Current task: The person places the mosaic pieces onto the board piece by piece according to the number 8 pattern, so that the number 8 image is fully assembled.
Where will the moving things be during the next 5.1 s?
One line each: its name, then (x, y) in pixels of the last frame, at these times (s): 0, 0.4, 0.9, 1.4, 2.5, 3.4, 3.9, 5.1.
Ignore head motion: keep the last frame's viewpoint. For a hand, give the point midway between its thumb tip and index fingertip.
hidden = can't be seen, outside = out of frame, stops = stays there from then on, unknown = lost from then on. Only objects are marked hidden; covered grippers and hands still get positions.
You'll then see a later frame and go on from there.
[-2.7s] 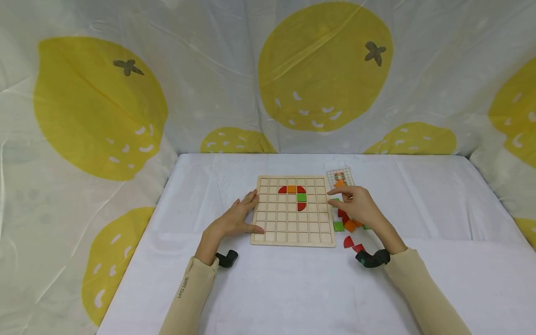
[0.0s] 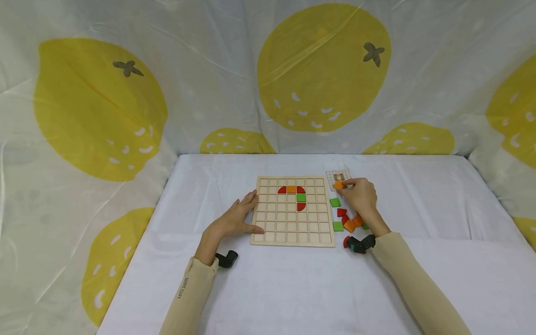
orange square tile: (338, 185) (338, 191) (337, 191) (314, 198) (293, 206) stops
right hand: (336, 187) (338, 192) (336, 193) (311, 198) (289, 208) (288, 207) (288, 207) (325, 207)

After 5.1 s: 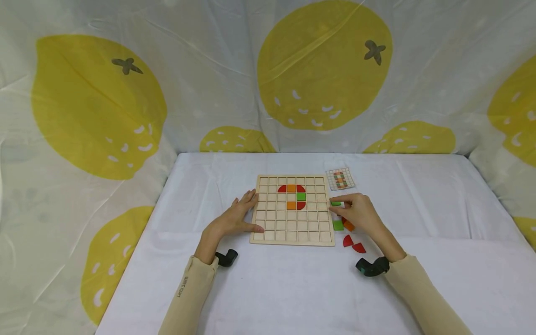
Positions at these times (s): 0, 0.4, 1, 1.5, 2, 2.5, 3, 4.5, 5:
red quarter-circle tile: (342, 211) (342, 211) (339, 211) (337, 210) (323, 209) (297, 208) (286, 206) (282, 205) (282, 204)
right hand: (325, 206) (335, 210) (335, 214) (334, 212) (318, 211) (292, 211) (281, 208) (276, 205) (277, 205)

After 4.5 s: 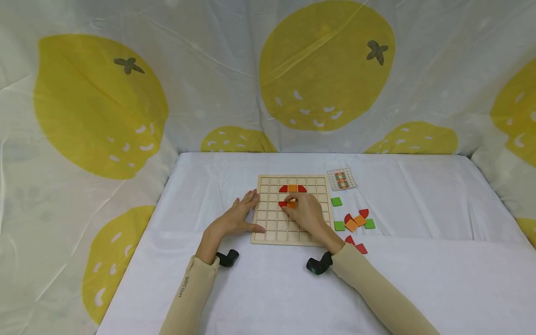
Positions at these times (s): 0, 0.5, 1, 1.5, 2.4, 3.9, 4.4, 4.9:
green square tile: (336, 201) (336, 201) (336, 201) (336, 201) (335, 203) (289, 197) (286, 197) (284, 197)
right hand: (278, 205) (278, 205) (299, 199) (332, 200) (335, 204) (286, 198) (283, 196) (281, 196)

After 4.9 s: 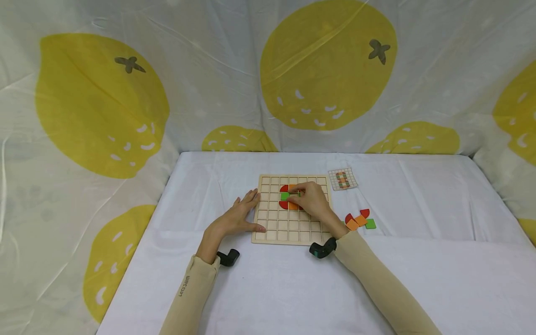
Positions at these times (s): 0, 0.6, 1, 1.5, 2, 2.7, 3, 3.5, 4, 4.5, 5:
red quarter-circle tile: (348, 218) (348, 218) (348, 218) (348, 218) (348, 218) (347, 218) (347, 214) (350, 207) (349, 204) (348, 205) (336, 204)
right hand: (282, 195) (282, 195) (304, 197) (336, 208) (343, 214) (346, 215) (345, 213) (348, 210) (348, 208) stops

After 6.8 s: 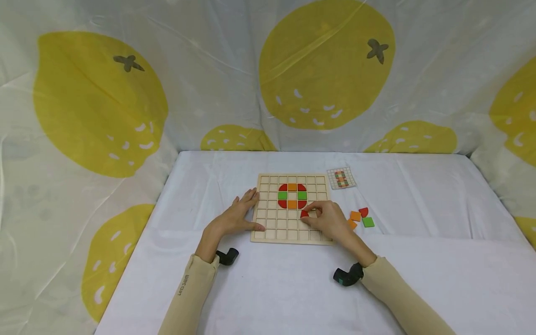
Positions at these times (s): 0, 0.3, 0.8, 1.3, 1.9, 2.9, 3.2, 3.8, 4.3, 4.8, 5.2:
orange square tile: (355, 216) (355, 216) (355, 216) (355, 216) (355, 216) (355, 216) (352, 213) (337, 210) (303, 212) (296, 214) (294, 214)
right hand: (297, 216) (298, 216) (297, 215) (296, 215) (305, 212) (355, 218) (352, 216) (336, 213) (300, 214) (291, 215) (289, 215)

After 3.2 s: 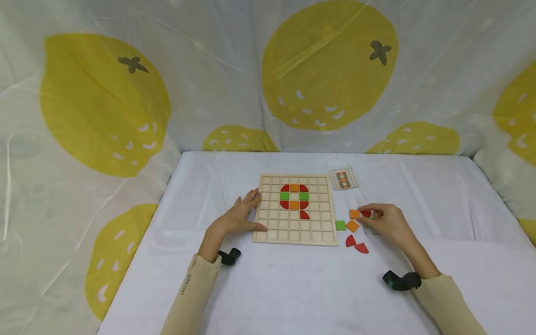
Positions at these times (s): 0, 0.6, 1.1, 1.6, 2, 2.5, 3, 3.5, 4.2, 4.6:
orange square tile: (354, 214) (339, 211) (305, 213) (297, 214) stops
red quarter-circle tile: (367, 213) (367, 213) (367, 213) (367, 213) (367, 213) (367, 213) (367, 213) (365, 213) (363, 213) (355, 213)
right hand: (354, 217) (338, 213) (302, 215) (293, 216) (291, 215) (290, 215) (299, 211) (341, 210) (361, 216) (350, 214)

